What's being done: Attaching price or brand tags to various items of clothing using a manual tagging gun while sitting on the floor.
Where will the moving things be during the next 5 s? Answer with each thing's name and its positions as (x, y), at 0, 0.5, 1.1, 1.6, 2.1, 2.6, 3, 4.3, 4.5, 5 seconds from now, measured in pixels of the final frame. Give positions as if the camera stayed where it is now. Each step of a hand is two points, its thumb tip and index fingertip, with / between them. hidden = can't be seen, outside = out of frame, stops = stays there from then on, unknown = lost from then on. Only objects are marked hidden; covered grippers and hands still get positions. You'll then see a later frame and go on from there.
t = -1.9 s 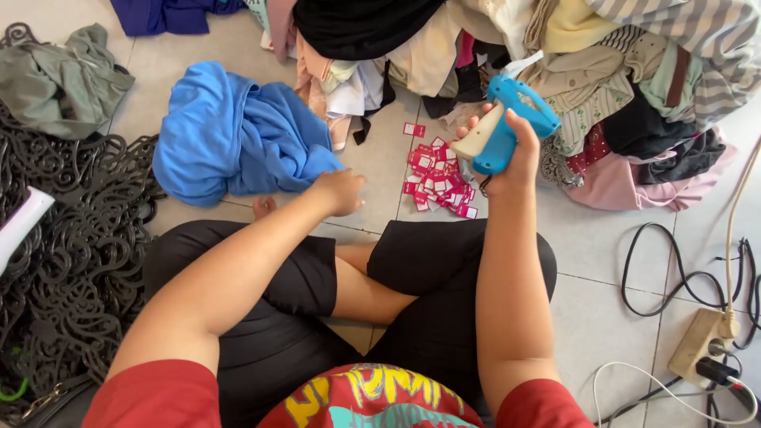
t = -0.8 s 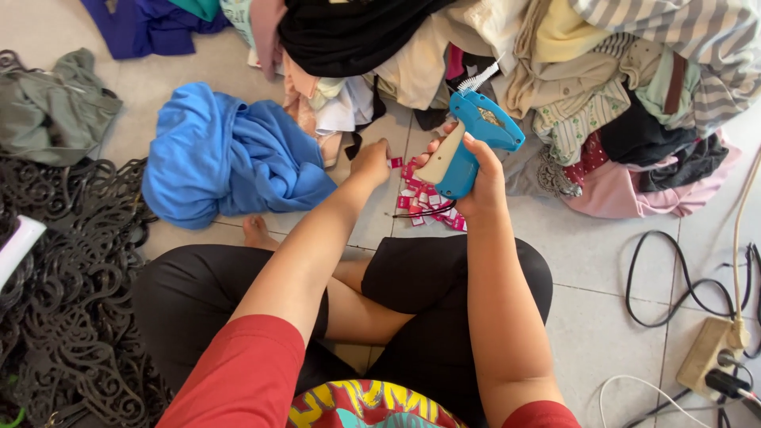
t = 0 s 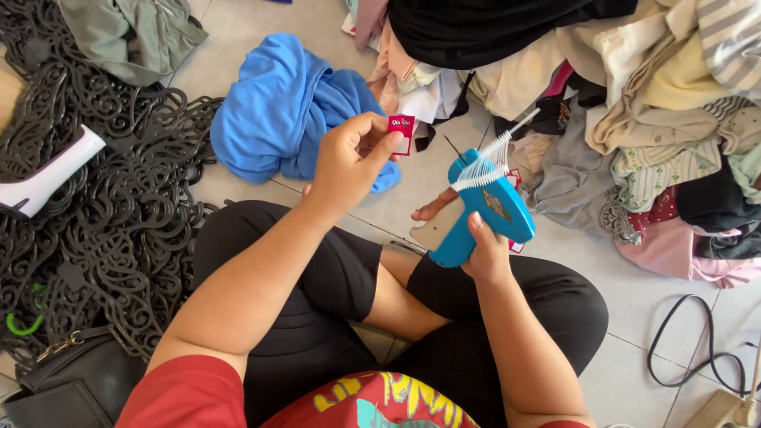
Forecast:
blue tagging gun: (479, 206) (469, 209) (465, 208) (465, 207) (452, 199) (483, 172) (483, 174) (469, 164) (472, 164) (478, 164)
light blue garment: (291, 115) (291, 115) (291, 115) (291, 115) (291, 115) (291, 115) (291, 115) (291, 115) (291, 115) (297, 100)
small red paper tag: (401, 133) (372, 96) (379, 100) (392, 105) (411, 160) (474, 166) (475, 168) (470, 151) (477, 154) (482, 162)
left hand: (400, 132)/(396, 138) (416, 147)/(405, 147) (418, 151)/(410, 146) (416, 150)/(419, 151) (420, 165)/(421, 157) (420, 319)/(419, 325) (395, 364)/(392, 366) (380, 357)/(392, 350) (406, 249)/(424, 223) (355, 167)/(362, 117)
right hand: (483, 217)/(443, 198) (460, 221)/(430, 204) (453, 222)/(423, 200) (431, 218)/(429, 188) (443, 206)/(418, 202) (472, 168)/(453, 168) (473, 169)/(458, 168) (459, 161)/(452, 150) (465, 154)/(453, 152) (469, 152)/(453, 153)

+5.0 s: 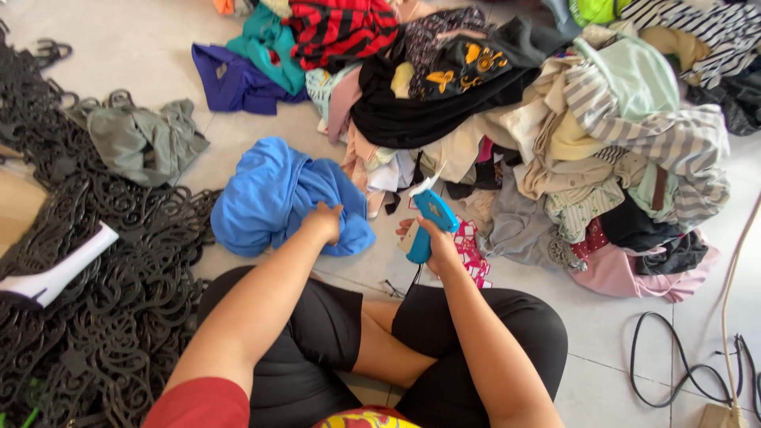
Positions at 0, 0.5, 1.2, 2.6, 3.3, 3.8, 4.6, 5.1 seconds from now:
light blue garment: (288, 199) (298, 206) (312, 214) (289, 218) (289, 218) (308, 227) (311, 209) (318, 212)
small red paper tag: (414, 200) (412, 202) (411, 203) (403, 206) (400, 208) (402, 205) stops
left hand: (338, 246)/(340, 208) (363, 235)/(355, 220) (299, 179)/(287, 182) (413, 320)/(424, 310) (401, 273)/(412, 263) (331, 205)/(315, 187) (281, 160)/(285, 159) (282, 163)/(274, 158)

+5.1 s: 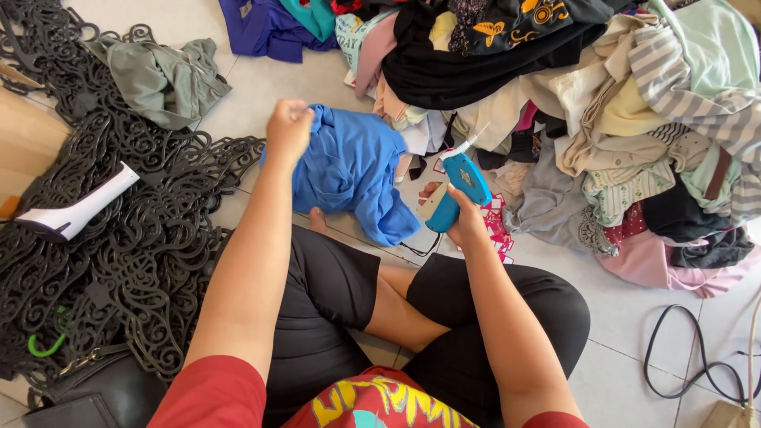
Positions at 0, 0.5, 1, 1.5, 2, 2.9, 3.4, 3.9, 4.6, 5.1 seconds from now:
blue tagging gun: (457, 190) (456, 192) (458, 193) (464, 193) (473, 188) (508, 175) (489, 173) (515, 182) (502, 190) (511, 187)
light blue garment: (345, 169) (343, 170) (343, 162) (336, 173) (344, 172) (364, 163) (358, 156) (346, 150) (367, 185) (374, 187)
small red paper tag: (440, 164) (437, 167) (439, 165) (447, 158) (459, 152) (519, 134) hidden hidden (487, 158) (502, 151)
left hand: (312, 112)/(304, 106) (325, 151)/(313, 143) (329, 103)/(327, 95) (408, 176)/(420, 147) (412, 198)/(424, 173) (303, 126)/(304, 115) (323, 91)/(312, 105) (275, 105)/(268, 61) (326, 149)/(324, 149) (350, 160)/(354, 152)
right hand: (453, 182)/(437, 182) (449, 182)/(434, 184) (455, 183)/(437, 184) (451, 191)/(440, 162) (445, 181)/(452, 170) (492, 171)/(485, 157) (470, 172)/(469, 158) (500, 189)/(490, 164) (489, 189)/(481, 176) (496, 185)/(487, 175)

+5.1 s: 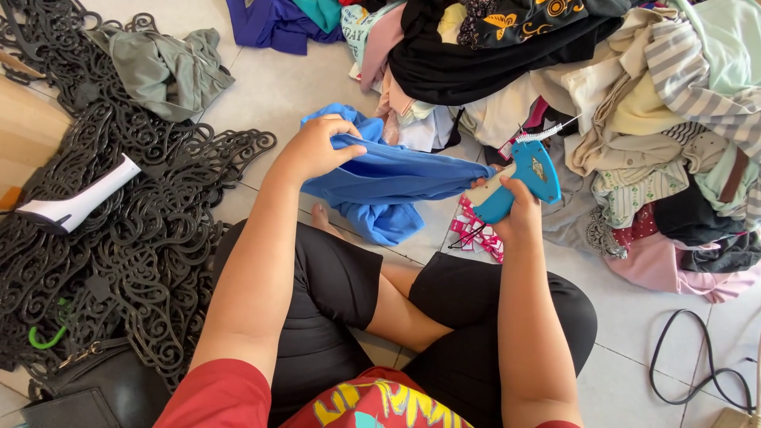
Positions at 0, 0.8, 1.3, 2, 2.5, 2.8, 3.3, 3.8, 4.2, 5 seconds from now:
blue tagging gun: (520, 180) (520, 179) (517, 180) (451, 193) (444, 195) (445, 190) (446, 182) (457, 184) (471, 183) (470, 192)
light blue garment: (380, 178) (383, 176) (370, 179) (352, 173) (352, 173) (352, 173) (352, 174) (360, 174) (368, 176) (369, 176)
small red paper tag: (511, 143) (511, 144) (505, 146) hidden hidden hidden hidden hidden (456, 151) (448, 165)
left hand: (357, 150)/(361, 143) (366, 141)/(373, 138) (345, 168)/(346, 167) (415, 157)/(430, 143) (417, 165)/(427, 159) (403, 148)/(409, 140) (382, 189)/(380, 182) (397, 153)/(399, 155) (401, 173)/(407, 154) (396, 149)/(402, 132)
right hand: (504, 177)/(495, 167) (508, 175)/(498, 167) (505, 182)/(501, 149) (435, 204)/(447, 166) (432, 205)/(442, 164) (435, 201)/(445, 160) (436, 200)/(445, 161) (439, 192)/(432, 172) (451, 186)/(439, 176) (447, 195)/(442, 170)

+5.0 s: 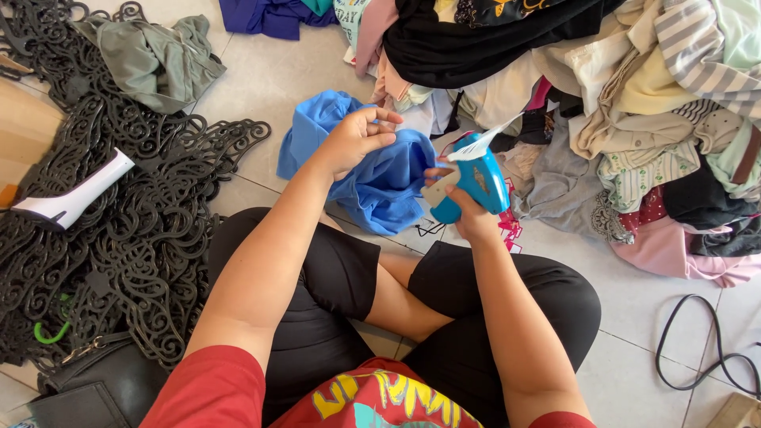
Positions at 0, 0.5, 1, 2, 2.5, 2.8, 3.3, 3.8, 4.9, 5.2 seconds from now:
blue tagging gun: (471, 180) (448, 193) (451, 191) (616, 147) (650, 101) outside (557, 138) (527, 154) (539, 152) (550, 159)
light blue garment: (363, 166) (363, 166) (361, 166) (393, 190) (274, 255) hidden (355, 182) (370, 169) stops
small red paper tag: (447, 152) (419, 165) (419, 166) hidden hidden hidden hidden hidden hidden hidden
left hand: (393, 136)/(399, 118) (397, 142)/(402, 115) (394, 141)/(399, 108) (302, 114)/(293, 113) (196, 32)/outside (143, 20)/outside (276, 111)/(267, 107) (308, 134)/(304, 139) (305, 142)/(302, 130) (298, 135)/(294, 134)
right hand: (447, 183)/(441, 158) (421, 209)/(414, 182) (422, 204)/(414, 181) (581, 131)/(571, 126) (604, 103)/(640, 66) outside (526, 143)/(531, 125) (501, 159)/(506, 143) (514, 155)/(520, 137) (523, 159)/(522, 148)

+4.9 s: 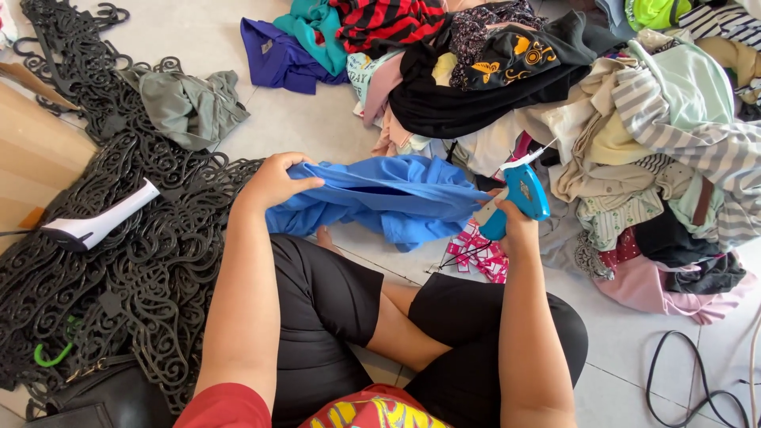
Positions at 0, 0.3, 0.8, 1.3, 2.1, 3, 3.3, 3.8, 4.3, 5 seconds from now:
blue tagging gun: (517, 199) (526, 204) (514, 207) (514, 207) (446, 233) (434, 238) stops
light blue garment: (378, 199) (381, 202) (375, 205) (353, 209) (361, 209) stops
left hand: (318, 182)/(315, 173) (313, 175)/(310, 174) (339, 209)/(340, 190) (391, 206)/(396, 201) (380, 192)/(389, 183) (378, 198)/(393, 195) (383, 205)/(393, 197) (389, 204)/(396, 197) (384, 204)/(393, 196) (385, 209)/(393, 199)
right hand: (496, 201)/(501, 186) (503, 203)/(503, 194) (491, 210)/(490, 196) (494, 206)/(493, 197) (419, 244)/(415, 230) (406, 250)/(404, 245) (406, 252)/(401, 245) (405, 255)/(401, 248) (402, 248)/(401, 236) (402, 249)/(401, 232)

